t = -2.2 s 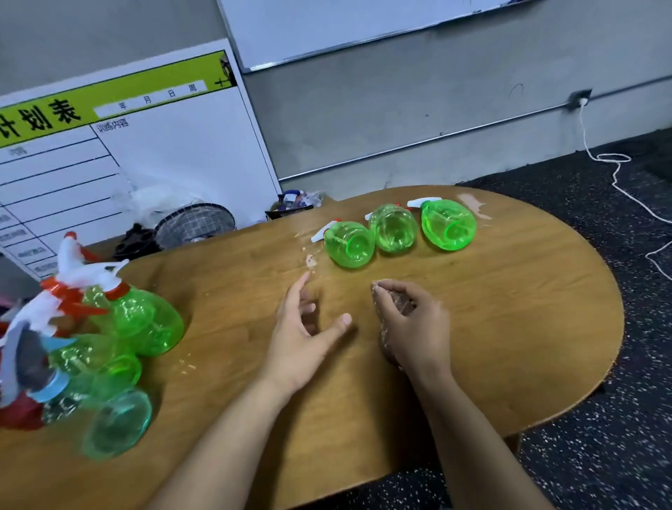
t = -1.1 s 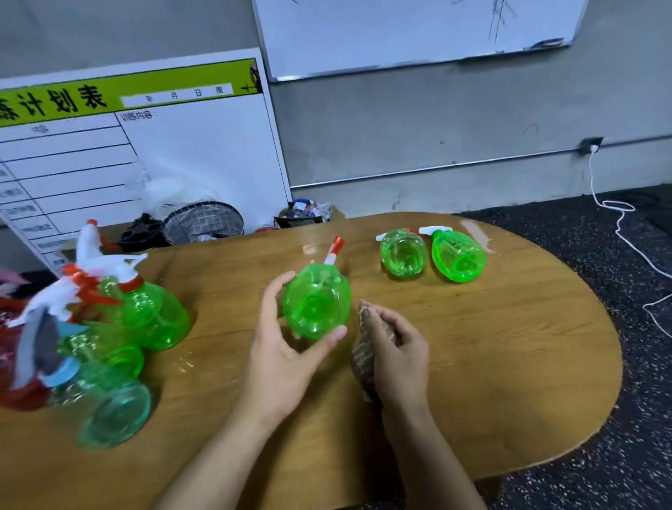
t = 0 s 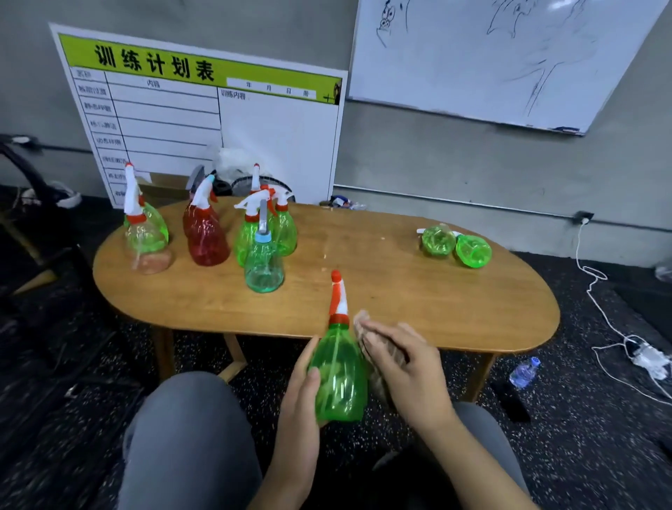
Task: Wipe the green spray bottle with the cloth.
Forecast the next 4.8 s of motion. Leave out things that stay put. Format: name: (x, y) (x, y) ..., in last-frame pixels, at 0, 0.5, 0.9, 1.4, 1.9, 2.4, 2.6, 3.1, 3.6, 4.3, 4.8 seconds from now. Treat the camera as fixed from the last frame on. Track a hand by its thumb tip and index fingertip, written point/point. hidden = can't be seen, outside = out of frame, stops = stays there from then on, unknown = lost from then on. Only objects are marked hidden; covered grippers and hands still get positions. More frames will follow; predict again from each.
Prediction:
green spray bottle: (338, 363) (337, 366) (347, 373) (339, 368) (336, 375) (344, 366) (351, 376) (342, 375) (341, 381) (342, 381) (341, 369)
brownish patterned cloth: (376, 352) (335, 382) (377, 346) (333, 396) (355, 350) (349, 383) (391, 333) (330, 411) (356, 352) (358, 349) (333, 394)
left hand: (320, 363)/(321, 338) (312, 377)/(324, 349) (321, 371)/(334, 346) (314, 375)/(329, 348) (319, 372)/(328, 346) (342, 374)/(332, 344) (358, 387)/(341, 346) (319, 376)/(328, 344) (326, 374)/(335, 347) (323, 376)/(334, 351) (317, 372)/(333, 346)
right hand: (368, 340)/(360, 320) (334, 394)/(323, 382) (379, 347)/(366, 331) (331, 414)/(318, 402) (343, 343)/(334, 333) (352, 400)/(338, 384) (389, 331)/(377, 314) (333, 425)/(319, 412) (348, 344)/(336, 335) (351, 343)/(341, 335) (331, 409)/(320, 397)

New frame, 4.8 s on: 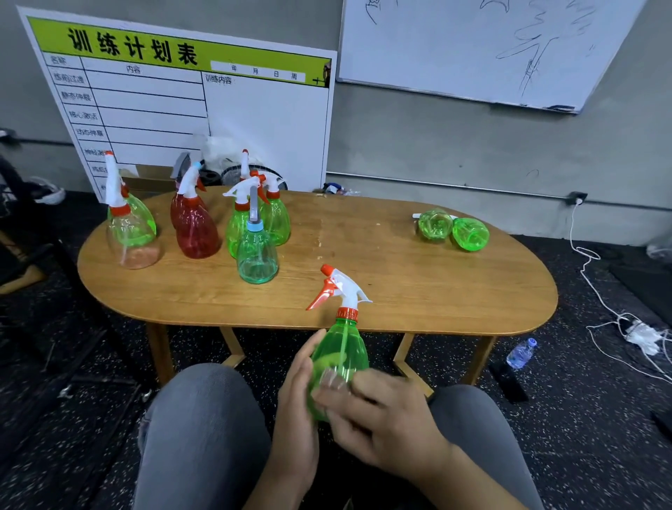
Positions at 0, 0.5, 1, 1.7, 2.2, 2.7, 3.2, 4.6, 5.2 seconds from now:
green spray bottle: (341, 358) (346, 365) (342, 364) (339, 363) (340, 371) (345, 362) (350, 365) (346, 370) (338, 370)
brownish patterned cloth: (333, 383) (384, 325) (345, 361) (332, 371) (355, 338) (341, 378) (385, 331) (336, 408) (344, 368)
left hand: (316, 361)/(332, 334) (351, 372)/(335, 331) (316, 354)/(330, 333) (290, 357)/(327, 338) (294, 358)/(332, 337) (298, 351)/(334, 335) (354, 374)/(336, 329) (299, 358)/(338, 339) (295, 361)/(330, 339)
right hand: (332, 398)/(320, 386) (378, 312)/(366, 301) (344, 374)/(332, 362) (329, 392)/(317, 380) (349, 329)/(337, 320) (339, 394)/(327, 382) (379, 315)/(367, 303) (334, 431)/(320, 412) (339, 385)/(329, 368)

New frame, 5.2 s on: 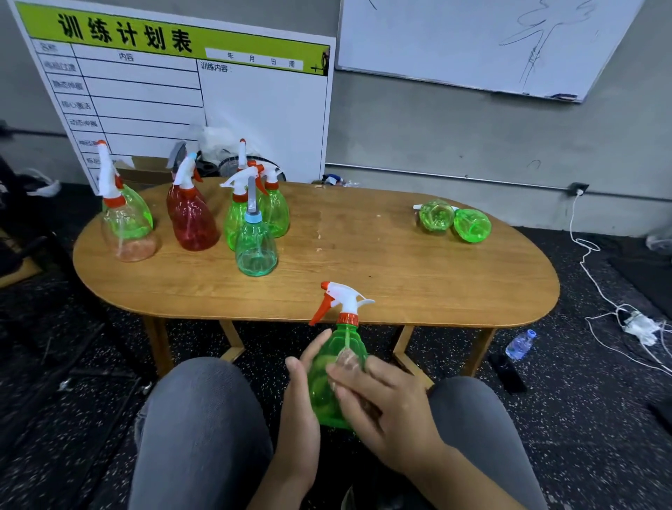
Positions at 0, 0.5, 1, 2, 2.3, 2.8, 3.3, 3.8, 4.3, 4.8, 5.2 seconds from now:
green spray bottle: (340, 364) (350, 358) (344, 365) (348, 363) (350, 369) (342, 358) (356, 358) (350, 361) (355, 367) (350, 359) (343, 364)
brownish patterned cloth: (346, 362) (395, 344) (353, 350) (331, 400) (368, 329) (333, 413) (405, 344) (355, 354) (374, 327) (340, 402) (350, 335)
left hand: (296, 356)/(332, 333) (350, 362)/(333, 322) (325, 358)/(333, 331) (306, 348)/(334, 329) (318, 347)/(343, 328) (302, 349)/(331, 327) (353, 368)/(339, 324) (331, 364)/(337, 329) (344, 359)/(343, 327) (318, 354)/(337, 327) (315, 358)/(339, 334)
right hand: (341, 380)/(331, 362) (391, 339)/(380, 322) (352, 364)/(343, 348) (336, 414)/(322, 405) (362, 324)/(351, 312) (333, 431)/(316, 418) (402, 333)/(393, 316) (353, 370)/(343, 356) (367, 321)/(355, 308) (343, 417)/(329, 407) (344, 347)/(332, 337)

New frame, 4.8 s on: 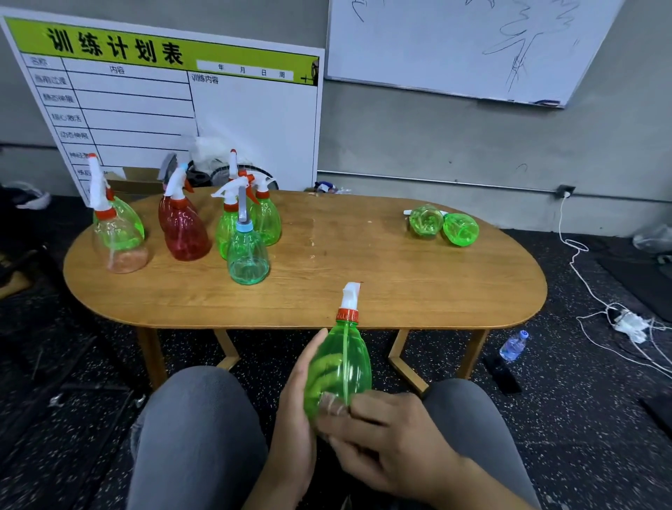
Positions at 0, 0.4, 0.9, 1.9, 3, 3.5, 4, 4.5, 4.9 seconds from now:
green spray bottle: (340, 364) (334, 368) (336, 362) (345, 365) (340, 371) (337, 365) (349, 367) (340, 372) (357, 378)
brownish patterned cloth: (331, 406) (340, 340) (362, 369) (334, 404) (365, 329) (324, 411) (384, 328) (347, 367) (372, 338)
left hand: (309, 359)/(327, 332) (306, 363)/(330, 339) (335, 364)/(325, 328) (324, 372)/(331, 337) (306, 358)/(330, 335) (314, 361)/(329, 337) (343, 370)/(333, 332) (327, 379)/(333, 341) (353, 376)/(352, 340)
right hand: (334, 421)/(320, 411) (334, 352)/(322, 342) (363, 387)/(349, 370) (335, 420)/(321, 409) (353, 324)/(342, 312) (326, 426)/(311, 417) (384, 318)/(373, 305) (351, 380)/(337, 364) (371, 341)/(358, 322)

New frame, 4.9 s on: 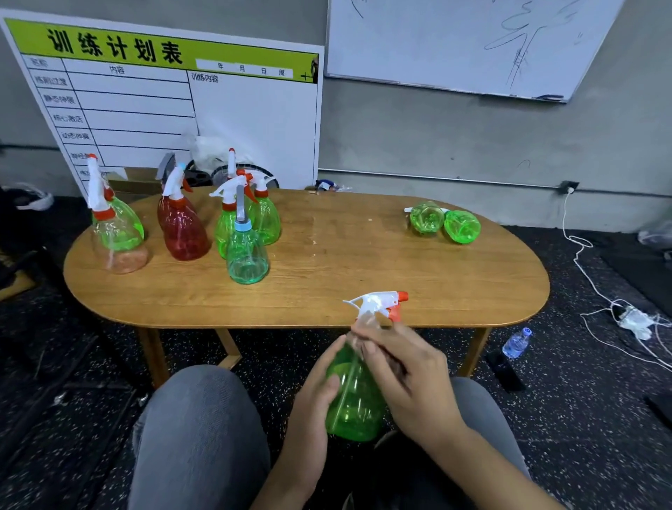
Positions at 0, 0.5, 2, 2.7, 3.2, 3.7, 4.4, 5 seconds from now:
green spray bottle: (355, 379) (346, 375) (346, 370) (341, 369) (333, 362) (328, 363) (346, 364) (335, 364)
brownish patterned cloth: (370, 339) (334, 406) (363, 332) (353, 337) (329, 388) (327, 390) (381, 335) (324, 411)
left hand: (350, 376)/(350, 341) (321, 378)/(339, 345) (337, 370)/(334, 333) (322, 368)/(327, 336) (313, 357)/(320, 333) (306, 361)/(316, 336) (343, 377)/(330, 330) (314, 374)/(321, 334)
right hand: (368, 341)/(355, 323) (337, 423)/(321, 417) (369, 331)/(355, 312) (354, 339)/(341, 322) (334, 406)/(317, 386) (326, 413)/(310, 391) (374, 327)/(365, 304) (326, 430)/(314, 416)

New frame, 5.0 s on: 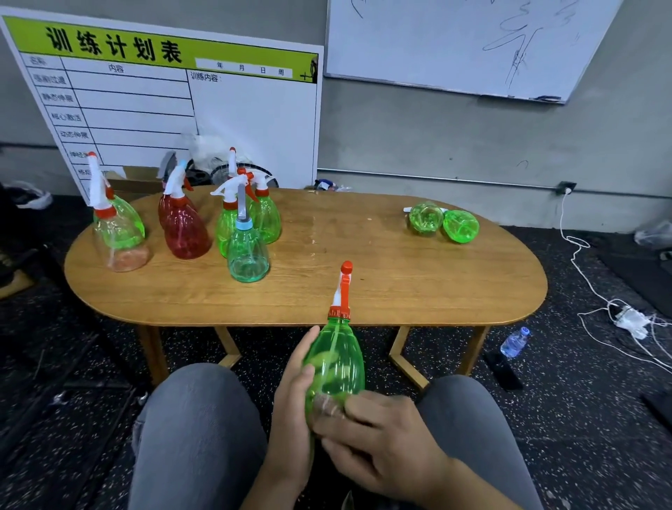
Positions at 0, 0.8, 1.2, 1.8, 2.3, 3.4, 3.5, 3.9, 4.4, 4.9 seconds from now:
brownish patterned cloth: (326, 406) (341, 376) (343, 338) (345, 339) (379, 344) (349, 337) (334, 341) (354, 333) (327, 391) (377, 339)
left hand: (315, 369)/(321, 330) (320, 372)/(331, 336) (314, 369)/(320, 337) (324, 363)/(326, 335) (327, 362)/(322, 328) (317, 364)/(323, 334) (312, 364)/(320, 337) (318, 361)/(322, 333) (304, 365)/(319, 336) (339, 369)/(320, 329)
right hand: (327, 424)/(315, 410) (341, 394)/(328, 378) (341, 350)/(329, 335) (345, 349)/(332, 334) (378, 333)/(366, 323) (340, 330)/(330, 320) (332, 353)/(320, 343) (355, 344)/(343, 331) (326, 408)/(314, 393) (379, 344)/(365, 326)

